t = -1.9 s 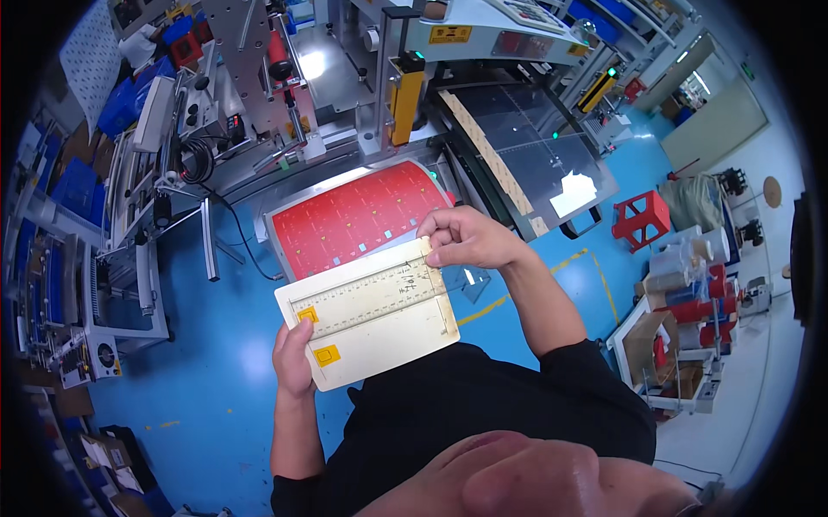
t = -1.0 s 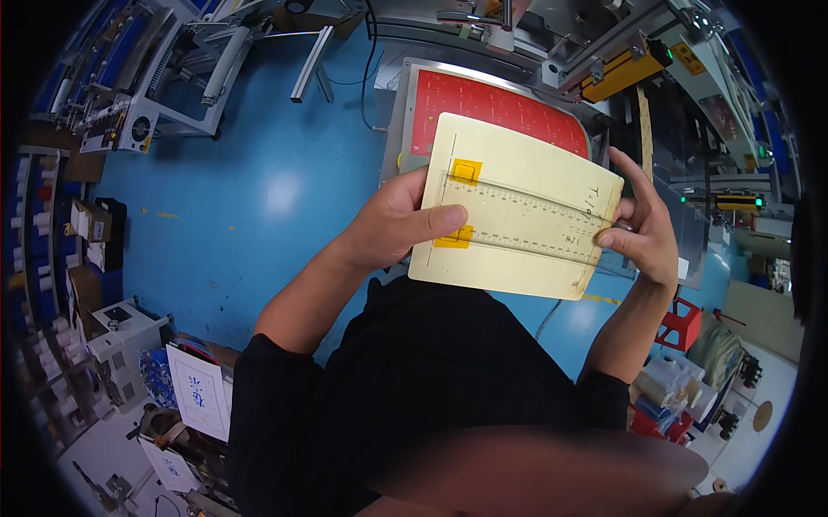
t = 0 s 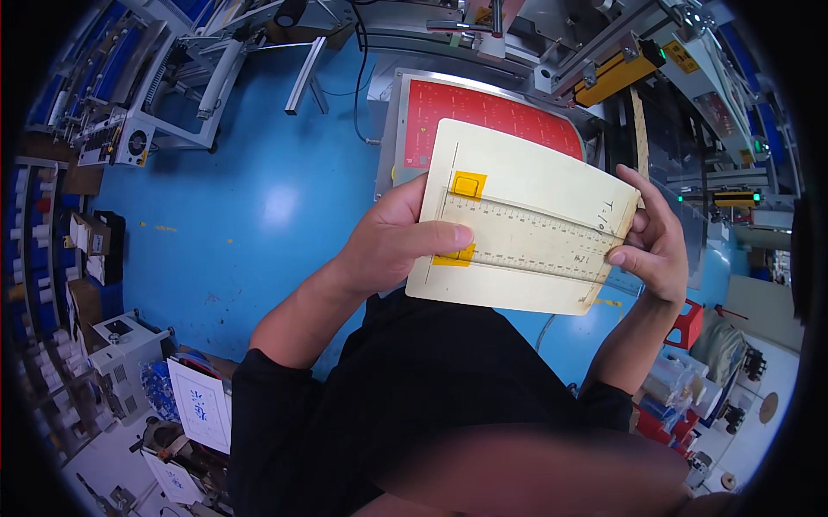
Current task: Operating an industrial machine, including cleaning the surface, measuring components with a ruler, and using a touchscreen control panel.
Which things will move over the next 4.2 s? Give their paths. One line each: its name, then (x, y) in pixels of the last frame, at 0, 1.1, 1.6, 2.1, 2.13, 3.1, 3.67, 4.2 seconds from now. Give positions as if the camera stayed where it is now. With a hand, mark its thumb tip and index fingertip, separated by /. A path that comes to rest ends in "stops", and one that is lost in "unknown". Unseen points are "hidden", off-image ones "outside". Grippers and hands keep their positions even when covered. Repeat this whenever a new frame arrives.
left hand: (467, 232)/(484, 188) (412, 205)/(437, 166) (400, 203)/(425, 157) (403, 201)/(432, 153) (403, 202)/(433, 155) (445, 209)/(460, 167) (454, 220)/(473, 174) (446, 221)/(472, 177)
right hand: (609, 256)/(621, 166) (600, 267)/(618, 170) (602, 266)/(622, 161) (605, 264)/(623, 160) (606, 265)/(625, 159) (615, 257)/(634, 165) (617, 255)/(635, 159) (621, 265)/(639, 167)

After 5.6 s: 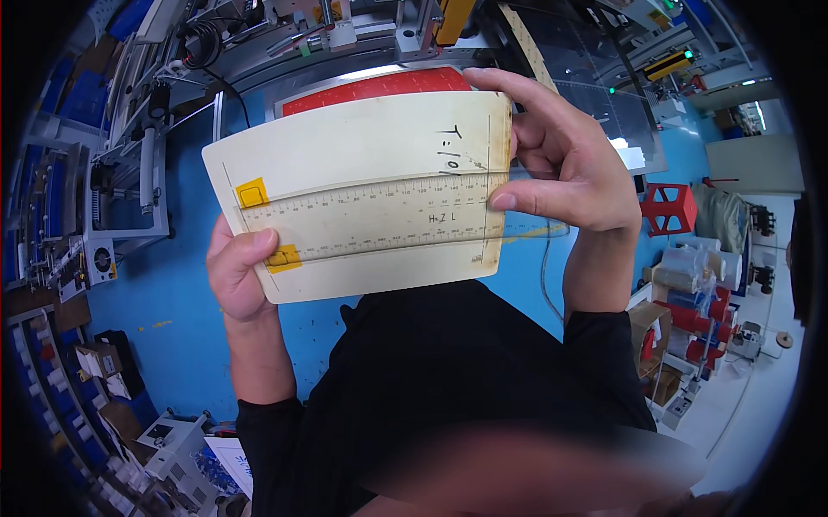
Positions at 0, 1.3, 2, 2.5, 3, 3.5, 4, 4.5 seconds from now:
cream die board with orange back: (369, 196) (354, 210) (374, 165) (413, 175) (456, 175) (432, 149) (413, 133) (399, 145)
transparent ruler: (404, 216) (393, 205) (434, 186) (435, 169) (474, 170) (453, 152) (424, 140) (378, 207)
red printed film sheet: (375, 87) (375, 87) (375, 87) (375, 87) (375, 122) (229, 176) (184, 201) (182, 246)
left hand: (256, 236)/(271, 173) (292, 224)/(303, 173) (337, 203)/(334, 163) (383, 179)/(386, 162) (295, 143)/(268, 132) (168, 236)/(163, 228) (147, 279)/(140, 273) (170, 262)/(158, 251)
right hand: (495, 203)/(473, 76) (463, 193)/(438, 107) (499, 215)/(500, 216) (468, 203)/(467, 204) (497, 193)/(497, 198) (468, 171)/(469, 176) (445, 165)/(447, 169) (461, 191)/(459, 192)

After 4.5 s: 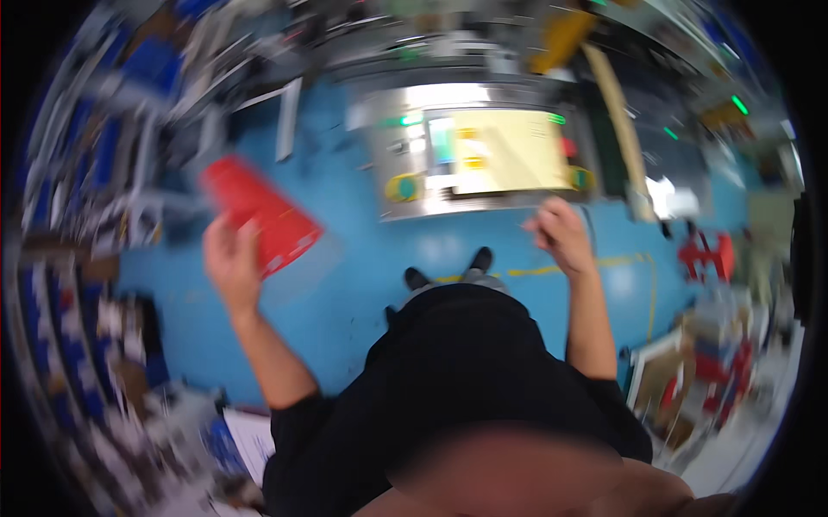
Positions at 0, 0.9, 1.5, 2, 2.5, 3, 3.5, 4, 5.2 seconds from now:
cream die board with orange back: (510, 151) (510, 151) (510, 151) (510, 151) (510, 151) (510, 151) (510, 151) (510, 151) (462, 182)
transparent ruler: (462, 214) (377, 304) (319, 405) (333, 478) (331, 482) (337, 483) (328, 482) hidden hidden
red printed film sheet: (263, 213) (314, 464) (333, 475) (333, 475) (333, 475) (333, 475) (333, 475) (333, 475) hidden
left hand: (244, 228)/(232, 214) (354, 475)/(353, 476) (366, 424)/(351, 417) (345, 481)/(339, 480) (348, 470)/(337, 473) (377, 474)/(366, 473) (335, 463)/(321, 462) (364, 341)/(355, 327) (431, 192)/(408, 190)
right hand: (540, 212)/(537, 213) (402, 288)/(404, 287) (324, 404)/(325, 398) (361, 423)/(353, 422) (429, 299)/(425, 294) (436, 304)/(433, 300) (433, 307)/(430, 303) (490, 278)/(487, 271) (496, 237)/(484, 237)

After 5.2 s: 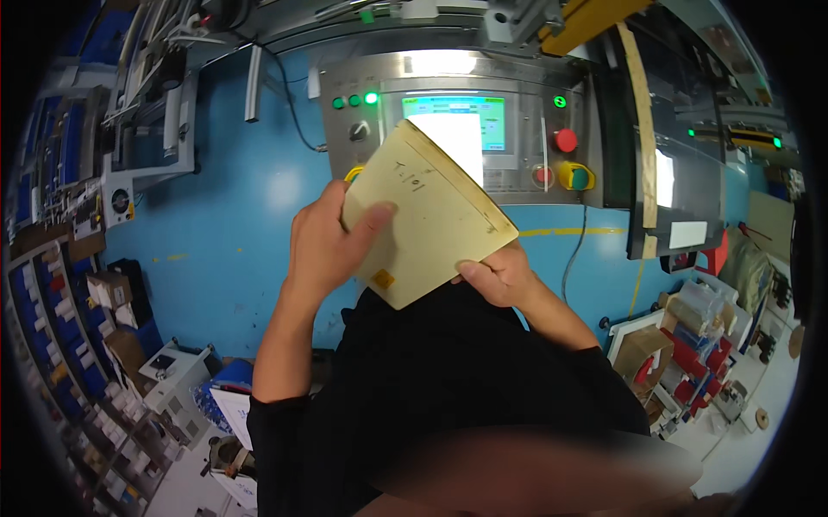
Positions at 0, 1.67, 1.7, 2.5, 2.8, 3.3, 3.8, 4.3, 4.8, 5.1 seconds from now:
cream die board with orange back: (424, 213) (248, 244) (248, 246) (262, 256) (273, 265) (273, 268) (274, 270) (278, 262) stops
left hand: (391, 207)/(368, 196) (288, 186)/(315, 215) (286, 185)/(314, 214) (286, 202)/(299, 227) (286, 222)/(303, 246) (283, 231)/(300, 254) (279, 232)/(297, 255) (284, 228)/(300, 250) stops
right hand: (466, 267)/(453, 262) (444, 234)/(443, 236) (444, 234)/(443, 236) (436, 223)/(436, 213) (419, 217)/(426, 205) (410, 195)/(419, 188) (403, 189)/(414, 181) (416, 209)/(426, 200) (413, 213)/(427, 205) (435, 206)/(447, 201)

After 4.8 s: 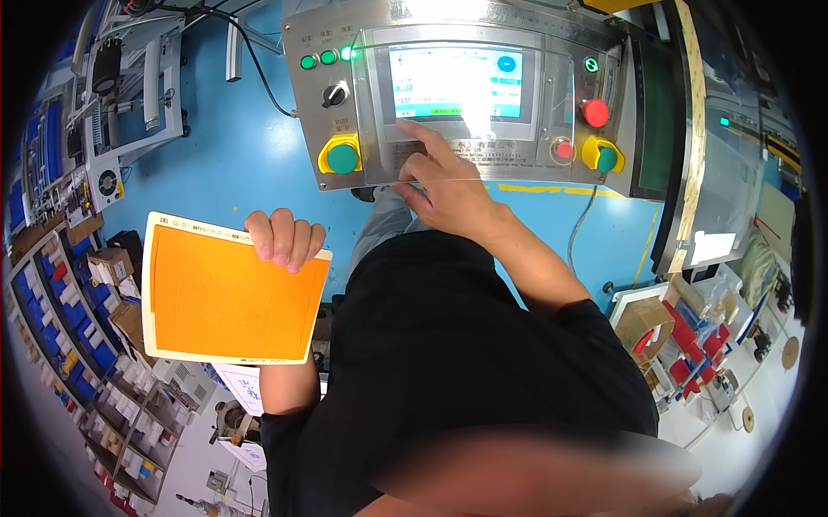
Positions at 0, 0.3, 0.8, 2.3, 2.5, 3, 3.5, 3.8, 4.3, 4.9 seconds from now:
cream die board with orange back: (233, 291) (231, 290) (235, 283) (234, 279) (234, 278) (233, 275) (235, 270) (284, 292) (338, 283) (305, 366)
right hand: (400, 189)/(416, 180) (426, 180)/(441, 176) (417, 164)/(434, 162) (441, 158)/(461, 156) (440, 165)/(459, 163) (422, 162)/(438, 157) (464, 165)/(476, 163) (416, 223)/(414, 212) (331, 282)/(321, 274) (291, 378)/(286, 362)

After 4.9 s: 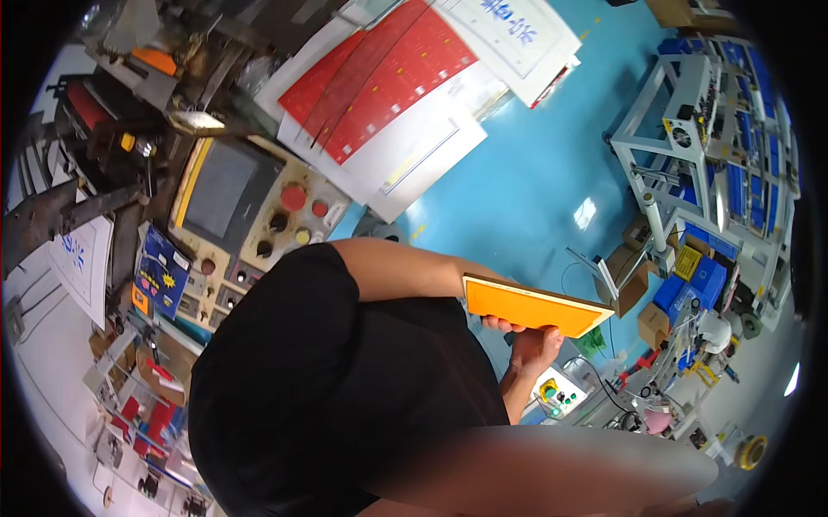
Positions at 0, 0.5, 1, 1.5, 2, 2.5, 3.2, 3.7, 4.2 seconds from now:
left hand: (530, 323)/(509, 329) (531, 322)/(511, 329) (520, 319)/(501, 327) (514, 316)/(495, 324) (523, 333)/(503, 339) (527, 341)/(508, 347) (531, 332)/(512, 340) (546, 311)/(529, 325) unknown
right hand: (557, 334)/(555, 312) (560, 334)/(556, 310) (557, 337)/(550, 313) (556, 331)/(548, 309) (552, 337)/(551, 316) (551, 345)/(545, 326) (555, 339)/(551, 317) (562, 318)/(553, 296) (557, 314)/(551, 294)

